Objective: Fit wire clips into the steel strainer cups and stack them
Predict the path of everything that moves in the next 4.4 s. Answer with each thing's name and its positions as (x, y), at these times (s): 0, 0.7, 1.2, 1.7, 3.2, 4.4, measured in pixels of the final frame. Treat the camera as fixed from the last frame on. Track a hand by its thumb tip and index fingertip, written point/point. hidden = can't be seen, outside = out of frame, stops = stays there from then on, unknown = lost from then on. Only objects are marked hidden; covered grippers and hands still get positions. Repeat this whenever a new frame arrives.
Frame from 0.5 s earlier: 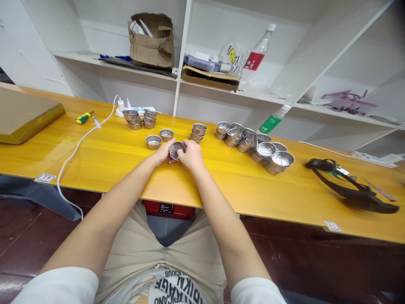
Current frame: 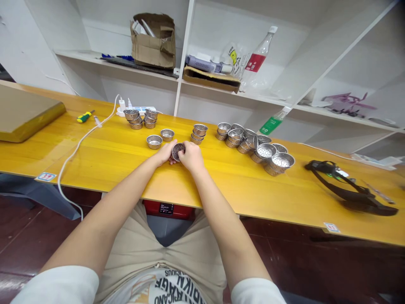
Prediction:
steel strainer cup: (178, 152) (177, 151) (184, 144) (183, 141) (185, 138) (185, 138)
steel strainer cup: (167, 135) (167, 135) (167, 135) (167, 135) (171, 141) (172, 142)
left hand: (177, 139)/(179, 154) (175, 136)/(181, 150) (170, 131)/(181, 147) (173, 137)/(175, 148) (163, 130)/(173, 140) (165, 130)/(175, 141)
right hand: (183, 150)/(181, 148) (182, 148)/(180, 146) (187, 141)/(191, 141) (185, 140)/(190, 140) (182, 143)/(181, 132) (185, 140)/(185, 140)

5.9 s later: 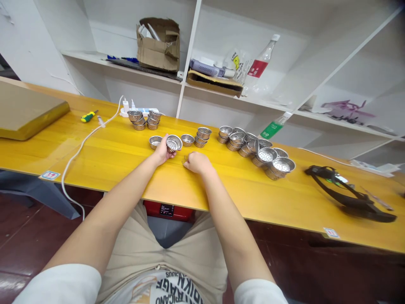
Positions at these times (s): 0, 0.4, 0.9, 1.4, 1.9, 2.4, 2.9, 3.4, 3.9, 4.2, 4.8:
steel strainer cup: (174, 144) (174, 143) (176, 145) (179, 148) (179, 149) (180, 150) (180, 151) stops
thin wire clip: (185, 162) (190, 150) (190, 146) (190, 145) (192, 146) (187, 148) (184, 148) hidden hidden hidden hidden
left hand: (168, 130)/(178, 141) (168, 131)/(179, 142) (173, 131)/(176, 144) (178, 135)/(179, 148) (179, 136)/(180, 148) (180, 136)/(180, 149) (182, 139)/(180, 147) (182, 138)/(181, 149) (182, 138)/(181, 149) (180, 137)/(179, 150) (179, 136)/(178, 150)
right hand: (185, 162)/(188, 162) (192, 154)/(189, 151) (191, 136)/(193, 147) (194, 132)/(199, 150) (194, 132)/(199, 149) (189, 136)/(195, 151) (186, 138)/(193, 153) (182, 140)/(190, 155) (180, 141)/(189, 153) (179, 141)/(189, 152) (176, 142)/(185, 150)

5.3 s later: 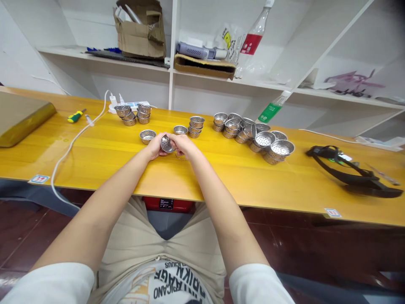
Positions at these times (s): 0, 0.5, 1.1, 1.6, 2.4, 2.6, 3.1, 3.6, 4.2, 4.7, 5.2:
steel strainer cup: (167, 144) (166, 142) (167, 142) (172, 141) (182, 132) (179, 131) (177, 128) stops
steel strainer cup: (147, 137) (147, 137) (147, 137) (147, 137) (147, 137) (147, 137) (147, 137) (150, 136) (151, 136) (156, 137) (159, 138)
left hand: (168, 127)/(170, 141) (165, 126)/(171, 139) (164, 126)/(175, 141) (171, 130)/(175, 141) (170, 132)/(170, 142) (172, 136)/(169, 145) (171, 135)/(168, 145) (157, 135)/(149, 126) (157, 137)/(151, 129) (158, 143)/(154, 128) (162, 144)/(158, 127)
right hand: (164, 132)/(173, 142) (168, 135)/(175, 137) (170, 136)/(176, 138) (176, 138)/(179, 139) (184, 130)/(190, 134) (185, 129)/(190, 130) (183, 128)/(187, 129) (183, 139)/(181, 128) (183, 139)/(182, 126) (182, 161)/(182, 160) (178, 153)/(181, 154)

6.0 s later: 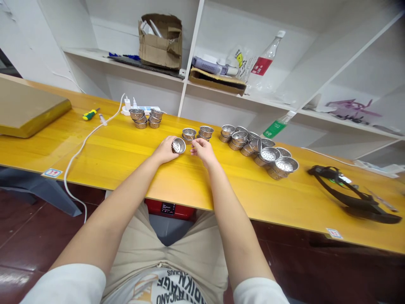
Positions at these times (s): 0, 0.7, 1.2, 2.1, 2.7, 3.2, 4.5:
left hand: (178, 153)/(180, 141) (181, 153)/(180, 136) (184, 153)/(180, 136) (185, 156)/(181, 139) (188, 158)/(184, 140) (180, 134)/(183, 142) (182, 135)/(184, 145)
right hand: (189, 139)/(193, 144) (192, 133)/(195, 146) (193, 132)/(197, 146) (187, 135)/(192, 150) (184, 137)/(191, 150) (182, 138)/(189, 151) (179, 142)/(185, 150)

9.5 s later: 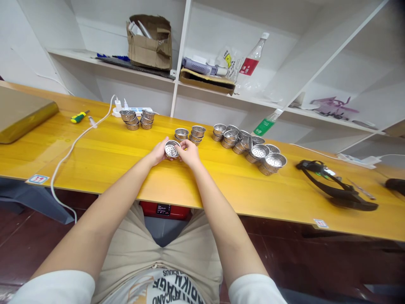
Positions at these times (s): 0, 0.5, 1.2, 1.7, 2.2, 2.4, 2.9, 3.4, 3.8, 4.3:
steel strainer cup: (172, 149) (178, 145) (182, 126) stops
left hand: (169, 135)/(177, 146) (169, 138)/(169, 140) (163, 140)/(164, 142) (163, 140)/(164, 142) (166, 142)/(161, 147) (167, 144)/(162, 148) (165, 147)/(166, 145) stops
right hand: (175, 146)/(179, 147) (181, 140)/(188, 142) (186, 124)/(189, 119) (183, 131)/(184, 130) (180, 146)/(183, 150) (181, 146)/(183, 150) (180, 147)/(181, 150) (180, 147)/(180, 149) (185, 144)/(187, 145) (186, 145)/(187, 146)

